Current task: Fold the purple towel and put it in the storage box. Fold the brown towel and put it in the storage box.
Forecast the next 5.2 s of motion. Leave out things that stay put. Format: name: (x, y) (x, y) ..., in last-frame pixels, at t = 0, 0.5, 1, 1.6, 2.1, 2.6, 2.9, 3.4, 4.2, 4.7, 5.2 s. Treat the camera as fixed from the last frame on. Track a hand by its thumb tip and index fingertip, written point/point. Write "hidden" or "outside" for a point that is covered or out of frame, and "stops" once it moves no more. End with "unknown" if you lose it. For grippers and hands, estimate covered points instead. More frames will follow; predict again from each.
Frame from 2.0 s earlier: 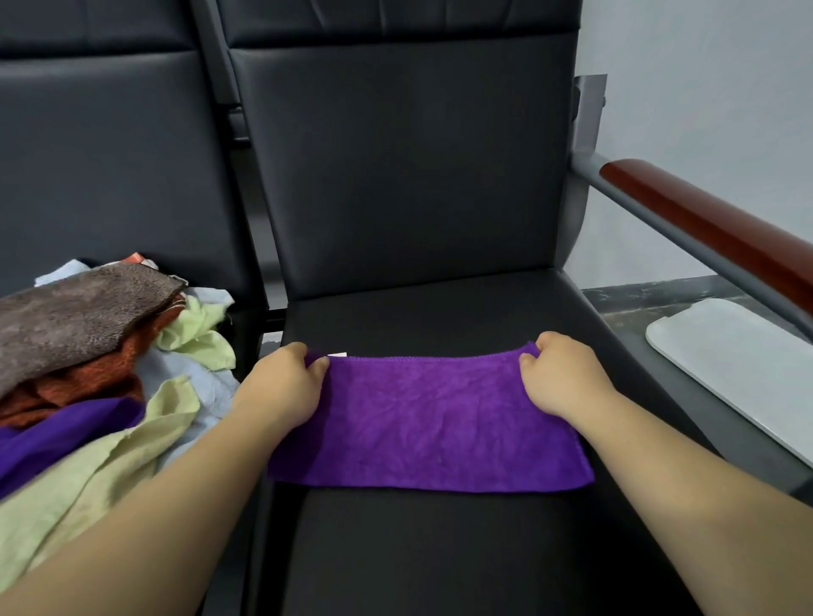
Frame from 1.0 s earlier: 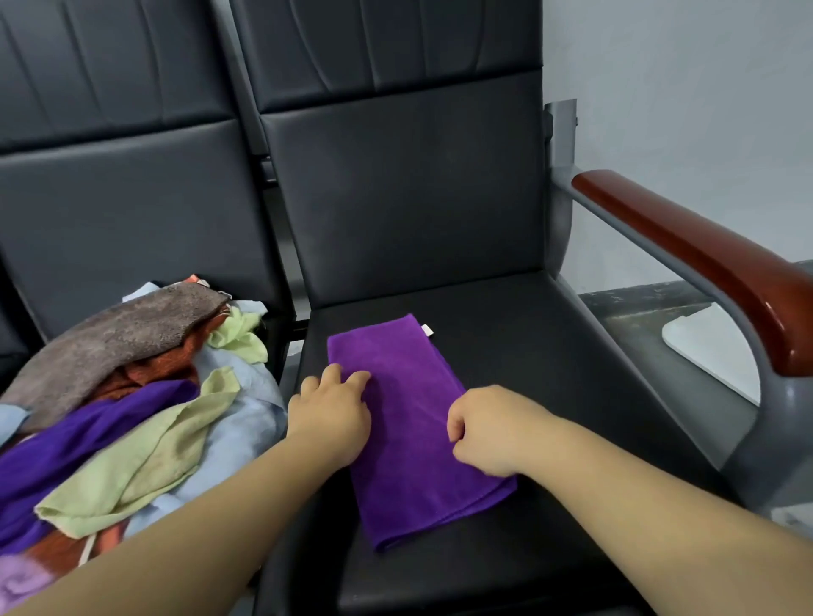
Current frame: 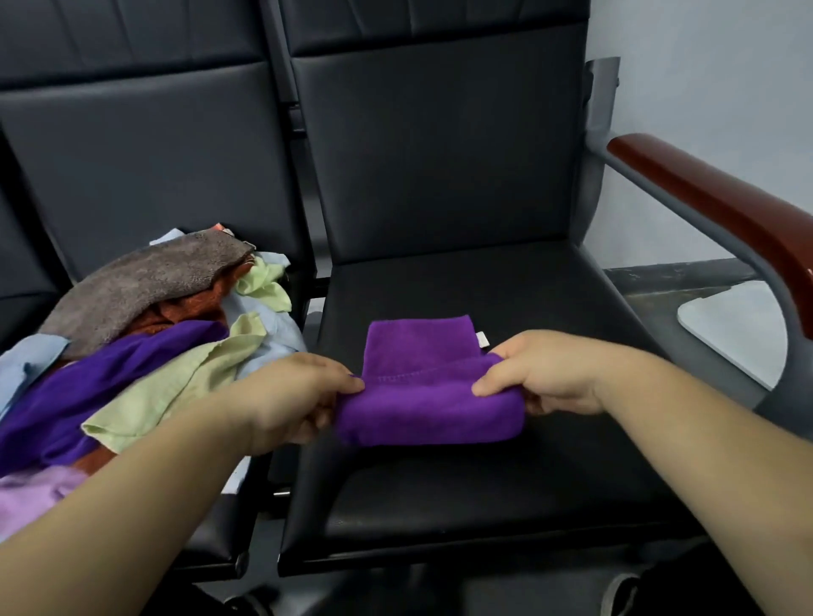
purple towel: (428, 387) (428, 377) (423, 378) (649, 318) outside outside outside hidden hidden hidden hidden
brown towel: (146, 282) (146, 282) (146, 282) (146, 282) (146, 282) (146, 282) (146, 282) (146, 282) (146, 282) (126, 287) (168, 273)
left hand: (357, 389)/(350, 395) (355, 330)/(356, 328) (372, 365)/(357, 373) (566, 264)/(560, 274) outside outside outside (433, 327)/(425, 277) (93, 343)/(74, 309) (97, 337)/(66, 292) (89, 293)/(100, 288)
right hand: (473, 399)/(468, 395) (470, 326)/(468, 327) (451, 351)/(477, 358) (738, 261)/(742, 263) outside outside outside (495, 313)/(496, 274) (134, 304)/(137, 305) (131, 277)/(128, 284) (133, 216)/(122, 219)

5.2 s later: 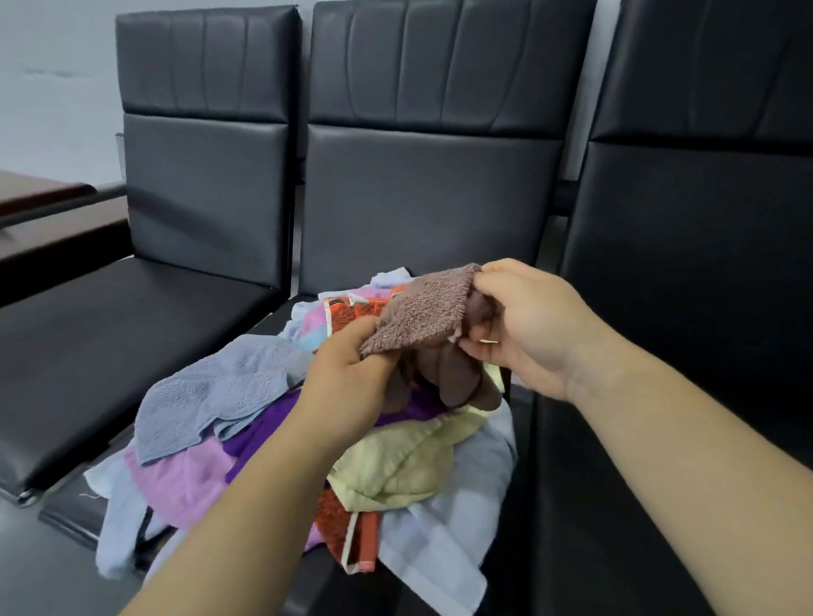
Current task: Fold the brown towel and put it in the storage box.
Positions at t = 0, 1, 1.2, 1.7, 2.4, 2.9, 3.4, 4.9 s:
brown towel: (432, 328) (700, 573) (688, 583) (650, 561) (681, 533) (685, 539) (673, 531) (717, 540)
left hand: (395, 343)/(413, 344) (732, 468)/(773, 497) (697, 475)/(693, 494) (584, 441)/(593, 447) (588, 508)/(574, 513) (576, 458)/(590, 479) (569, 433)/(556, 457) (704, 574)/(724, 542)
right hand: (468, 284)/(465, 286) outside outside outside/(804, 446) outside outside outside outside/(781, 607)

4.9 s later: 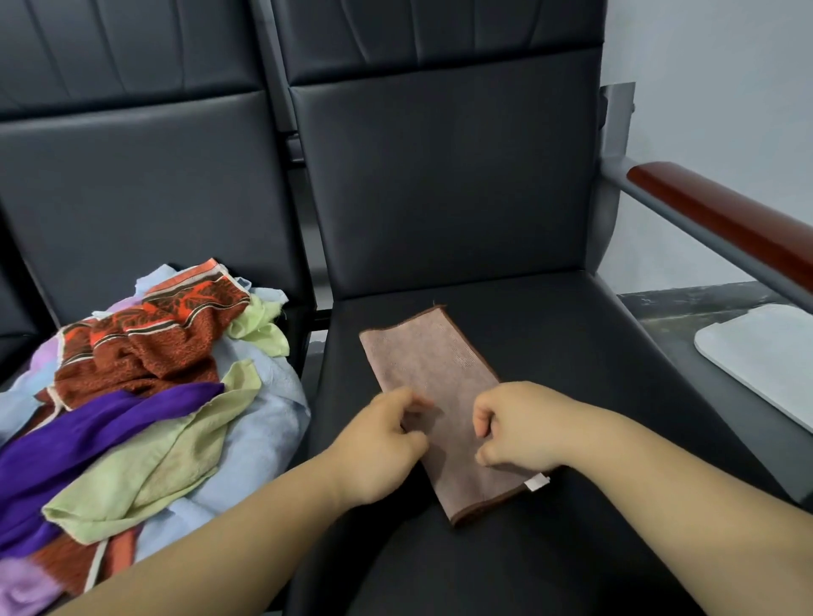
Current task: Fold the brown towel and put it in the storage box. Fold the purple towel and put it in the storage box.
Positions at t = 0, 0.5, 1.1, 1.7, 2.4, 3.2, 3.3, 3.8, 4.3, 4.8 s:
brown towel: (445, 409) (435, 377) (448, 430) (444, 418) (458, 376) outside outside outside hidden hidden
left hand: (422, 442)/(437, 410) (425, 424)/(416, 432) (391, 404)/(391, 421) (389, 426)/(386, 396) (395, 387)/(389, 392) outside outside outside (533, 405)/(532, 370) (49, 426)/(35, 388)
right hand: (478, 458)/(478, 440) (481, 463)/(495, 440) (484, 412)/(469, 403) (471, 373)/(476, 372) (486, 361)/(484, 351) outside outside outside (617, 395)/(605, 357) (132, 398)/(134, 378)

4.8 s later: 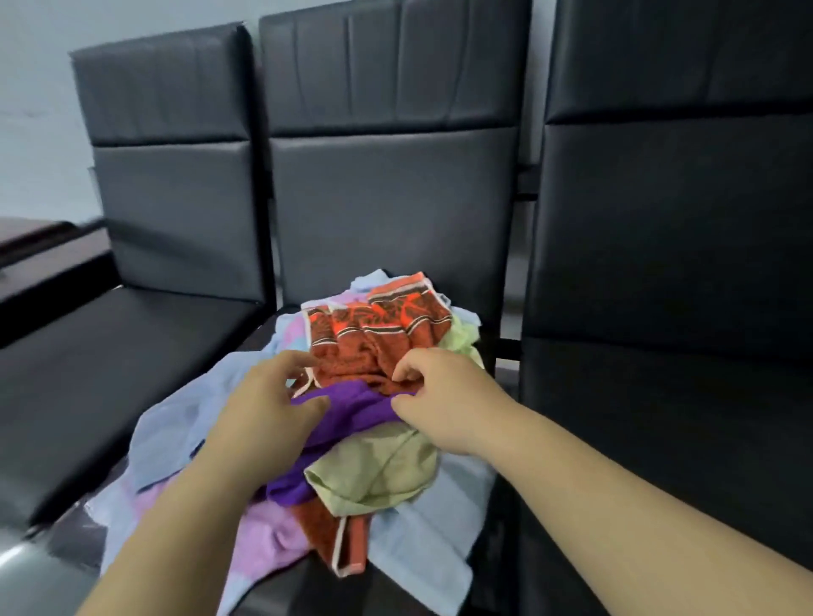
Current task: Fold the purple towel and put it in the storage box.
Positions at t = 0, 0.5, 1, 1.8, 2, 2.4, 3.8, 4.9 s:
purple towel with hanging loop: (340, 417) (349, 430) (405, 393) (640, 524) (644, 515) (645, 503) (709, 575) (621, 502)
left hand: (330, 405)/(323, 369) (332, 423)/(326, 403) (378, 349)/(389, 347) (647, 502)/(669, 488) (646, 566)/(678, 532) (638, 481)/(637, 489) outside/(785, 566) (542, 427)/(547, 435)
right hand: (395, 400)/(391, 380) (369, 419)/(364, 409) (424, 353)/(420, 352) (752, 503)/(747, 458) (729, 599)/(713, 548) (740, 519)/(749, 529) (734, 474)/(759, 511) (792, 472)/(789, 472)

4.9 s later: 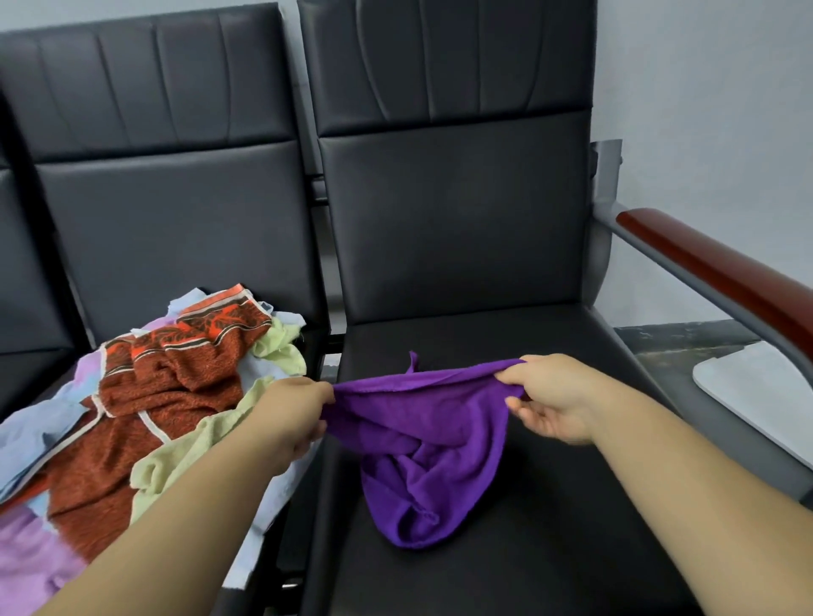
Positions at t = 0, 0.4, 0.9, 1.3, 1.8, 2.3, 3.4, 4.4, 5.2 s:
purple towel with hanging loop: (426, 442) (428, 315) (458, 414) (461, 426) (464, 468) (462, 469) (461, 447) (460, 450) (470, 454)
left hand: (327, 395)/(328, 399) (328, 290)/(325, 285) (368, 423)/(341, 436) (370, 404)/(366, 399) (364, 419)/(366, 427) (355, 418)/(352, 421) (359, 388)/(347, 406) (467, 480)/(437, 420) (465, 486)/(437, 423)
right hand: (498, 379)/(498, 380) (518, 286)/(513, 282) (535, 409)/(549, 408) (549, 385)/(550, 386) (544, 425)/(546, 427) (554, 415)/(556, 417) (566, 395)/(564, 405) (599, 458)/(607, 468) (579, 466)/(578, 460)

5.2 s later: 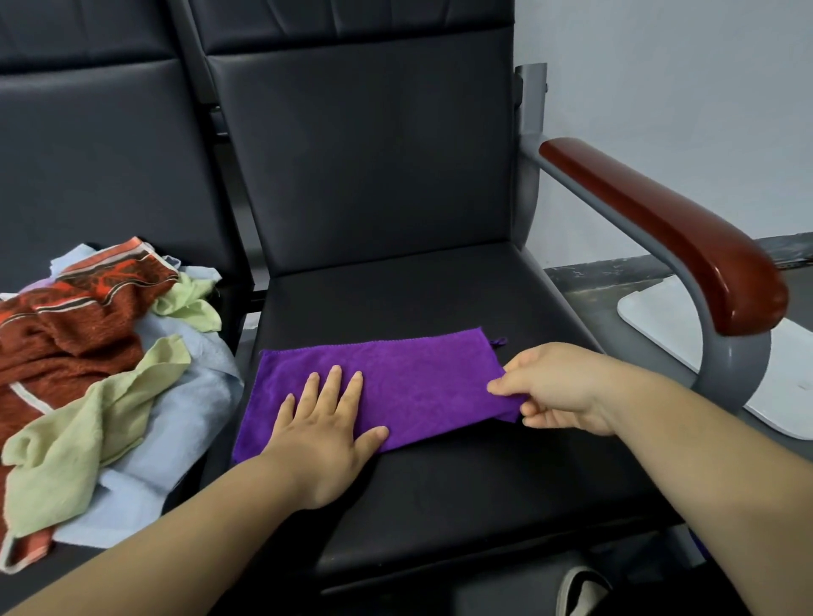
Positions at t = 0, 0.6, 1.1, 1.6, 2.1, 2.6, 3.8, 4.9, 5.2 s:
purple towel with hanging loop: (387, 394) (383, 396) (384, 394) (383, 395) (390, 383) (389, 381) (375, 430) outside outside
left hand: (383, 425)/(357, 368) (411, 415)/(389, 361) (408, 426)/(382, 366) (411, 423)/(381, 370) (371, 393)/(357, 367) (355, 485)/(391, 441) (285, 395)/(279, 382) outside outside
right hand: (490, 394)/(491, 389) (487, 365)/(469, 368) (485, 358)/(484, 333) (470, 352)/(460, 341) (452, 397)/(463, 393) (424, 455)/(425, 422) (398, 360)/(408, 349) outside outside

